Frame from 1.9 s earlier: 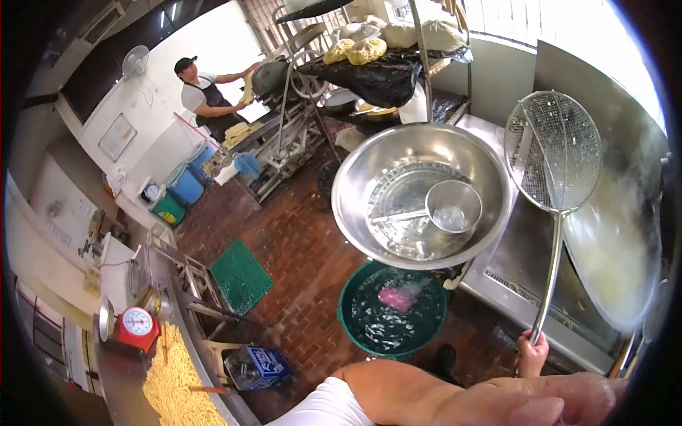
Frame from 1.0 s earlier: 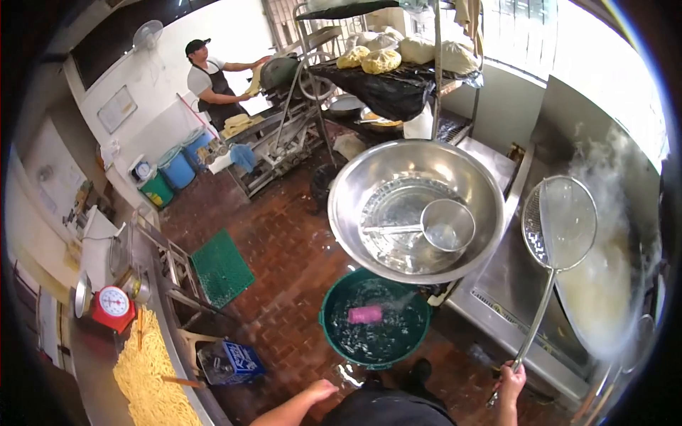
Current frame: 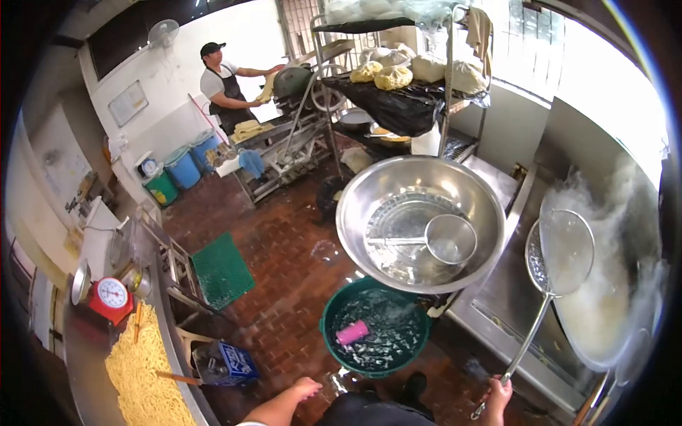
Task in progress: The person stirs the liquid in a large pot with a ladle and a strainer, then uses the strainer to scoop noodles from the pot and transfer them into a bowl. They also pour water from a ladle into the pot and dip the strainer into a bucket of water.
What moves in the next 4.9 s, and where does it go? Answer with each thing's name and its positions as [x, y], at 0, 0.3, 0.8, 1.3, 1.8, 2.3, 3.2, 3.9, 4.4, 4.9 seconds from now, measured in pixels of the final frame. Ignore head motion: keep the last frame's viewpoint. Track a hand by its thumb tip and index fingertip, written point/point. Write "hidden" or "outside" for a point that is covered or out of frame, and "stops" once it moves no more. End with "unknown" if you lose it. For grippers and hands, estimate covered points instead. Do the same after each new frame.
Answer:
all-metal wire skimmer: [558, 258] [560, 259] [559, 260] [559, 258] [552, 253] [535, 247] [527, 283] [523, 294] stops
left hand: [323, 384]/[318, 388] [320, 385]/[316, 389] [322, 386]/[318, 390] [318, 393]/[313, 398] [285, 344]/[283, 348] [264, 311]/[264, 316] [272, 327]/[269, 331] [276, 324]/[272, 328] stops
right hand: [495, 378]/[497, 376] [491, 377]/[493, 374] [491, 377]/[493, 375] [489, 377]/[488, 376] [478, 365]/[478, 366] [461, 352]/[462, 356] [429, 359]/[421, 363] [431, 364]/[417, 369] stops

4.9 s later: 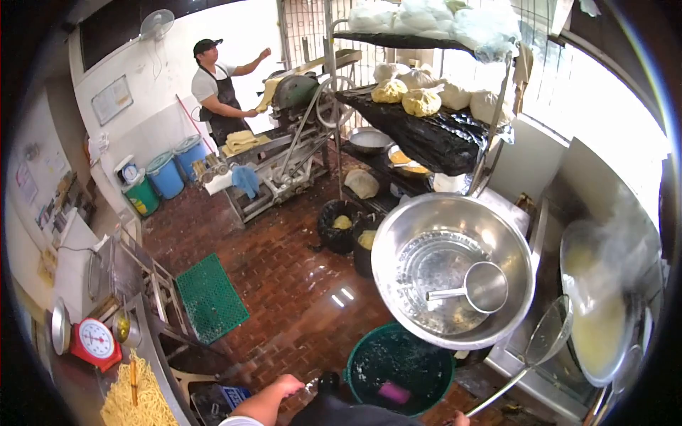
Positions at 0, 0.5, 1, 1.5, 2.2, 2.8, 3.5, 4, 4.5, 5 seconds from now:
all-metal wire skimmer: [547, 335] [548, 335] [548, 334] [548, 333] [549, 334] [550, 338] [549, 334] [554, 336] [551, 335] [568, 331]
left hand: [305, 383]/[300, 388] [306, 382]/[300, 387] [301, 388]/[296, 391] [304, 387]/[299, 390] [302, 387]/[296, 389] [303, 391]/[299, 392] [312, 400]/[307, 404] [335, 349]/[295, 333] [504, 417]/[518, 376] [329, 421]/[317, 414]
right hand: [461, 404]/[454, 410] [459, 406]/[455, 411] [458, 406]/[455, 410] [456, 407]/[453, 410] [457, 408]/[453, 412] [459, 409]/[454, 415] [476, 421]/[472, 425] [494, 425]/outside outside outside

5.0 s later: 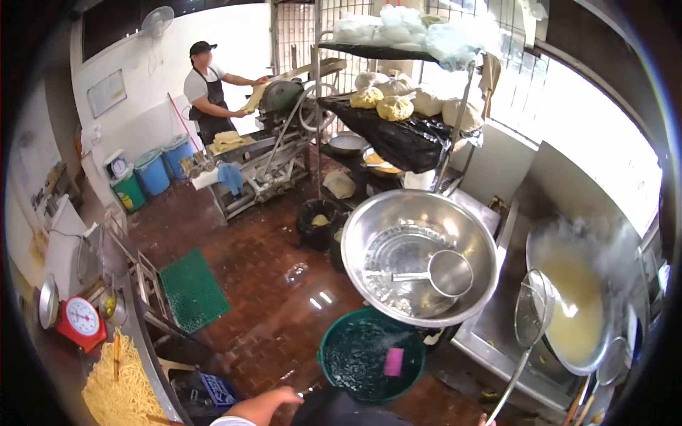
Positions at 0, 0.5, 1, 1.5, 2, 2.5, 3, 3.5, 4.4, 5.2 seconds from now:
all-metal wire skimmer: [534, 312] [574, 263] [631, 246] [626, 293] [582, 324] [573, 285] [614, 286] [584, 336] [603, 288] [576, 314]
left hand: [303, 402]/[291, 395] [323, 386]/[313, 390] [402, 420]/[393, 423] [419, 392]/[409, 392] [403, 418]/[394, 420] [408, 400]/[400, 403] [435, 385]/[426, 388] [411, 408]/[403, 412] [424, 390]/[416, 391] [396, 414]/[391, 417]
right hand: [485, 413]/[485, 421] [522, 380]/[516, 388] [603, 341]/[602, 341] [609, 348]/[610, 349] [579, 351]/[579, 350] [578, 348]/[572, 348] [604, 348]/[603, 348] [579, 368]/[581, 366] [600, 358]/[596, 356] [568, 372]/[569, 372]

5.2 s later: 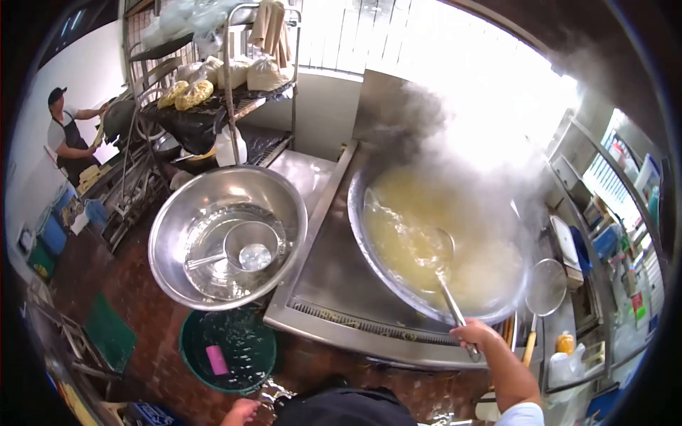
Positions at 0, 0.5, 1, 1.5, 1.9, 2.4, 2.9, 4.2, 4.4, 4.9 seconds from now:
all-metal wire skimmer: [438, 258] [398, 239] [486, 212] [493, 243] [445, 233] [392, 220] [398, 241] [404, 251] [394, 249] [201, 250]
left hand: [260, 402]/[258, 405] [241, 409]/[239, 409] [244, 393]/[242, 394] [254, 394]/[251, 395] [259, 411]/[256, 413] [243, 396]/[240, 397] outside outside [232, 418]/[231, 420] [254, 400]/[267, 393]
right hand: [453, 334]/[456, 332] [433, 343]/[427, 336] [493, 320]/[490, 314] [495, 270]/[497, 269] [448, 258]/[451, 257] [429, 318]/[423, 311] [419, 367]/[408, 357] [437, 354]/[426, 345] [432, 367]/[418, 355] [315, 407]/[300, 384]

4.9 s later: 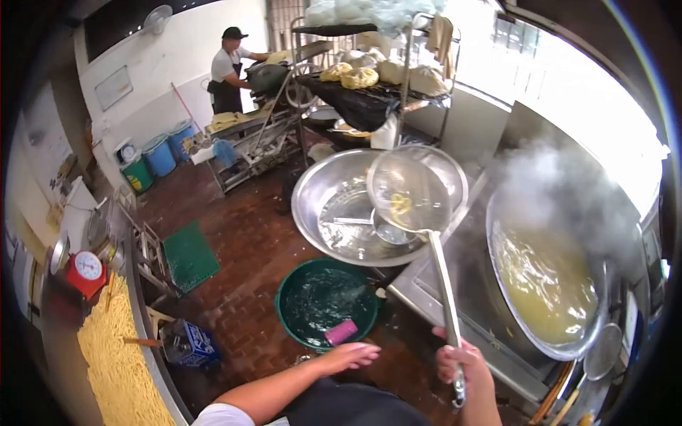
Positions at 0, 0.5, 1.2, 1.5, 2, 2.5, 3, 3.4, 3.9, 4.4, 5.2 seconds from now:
all-metal wire skimmer: [410, 195] [224, 196] [299, 156] [306, 153] [285, 123] [431, 158] [548, 305] [589, 348] [598, 359] [597, 370] [592, 361]
mesh strainer with wooden handle: [602, 353] [602, 353] [602, 353] [602, 353] [602, 353] [602, 353] [602, 353] [604, 353] [612, 348] hidden [620, 360]
left hand: [368, 346]/[375, 347] [268, 253]/[269, 251] [272, 199]/[271, 196] [275, 191]/[273, 188] [264, 205]/[266, 199] [369, 294]/[378, 293] [444, 378]/[449, 378] [528, 414]/[530, 413] [554, 417]/[554, 416] [568, 418]/[569, 419] outside
right hand: [450, 350]/[439, 331] [267, 255]/[262, 270] [324, 317]/[327, 326] [332, 338]/[335, 345] [348, 347]/[358, 353] [433, 365]/[430, 366] outside [557, 425]/outside [564, 417]/[563, 419] unknown

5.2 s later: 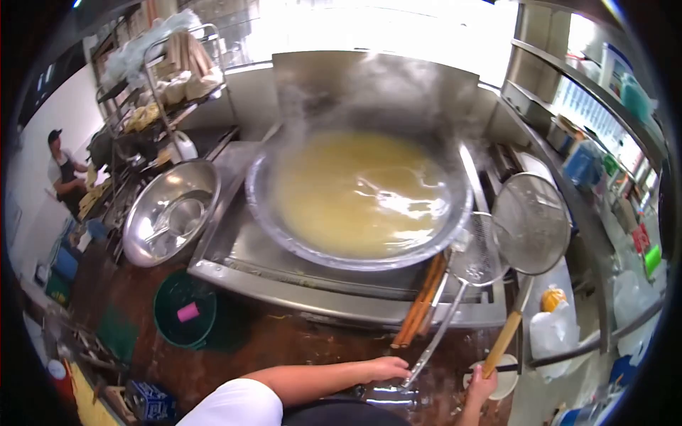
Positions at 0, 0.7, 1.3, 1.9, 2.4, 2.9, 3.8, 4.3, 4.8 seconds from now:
mesh strainer with wooden handle: [531, 226] [609, 154] [439, 111] [408, 176] [363, 201] [304, 196] [271, 191] [254, 201] [267, 186]
left hand: [412, 373]/[409, 367] [214, 366]/[216, 370] [198, 363]/[197, 370] [212, 354]/[212, 361] [212, 369]/[212, 377] [198, 378]/[200, 382] stops
right hand: [479, 363]/[483, 364] [424, 314]/[447, 300] [396, 242]/[402, 241] [402, 217]/[403, 221] [345, 241]/[347, 235] [291, 266]/[285, 263] [261, 328]/[269, 313] [262, 343]/[272, 326] [264, 323]/[271, 308]

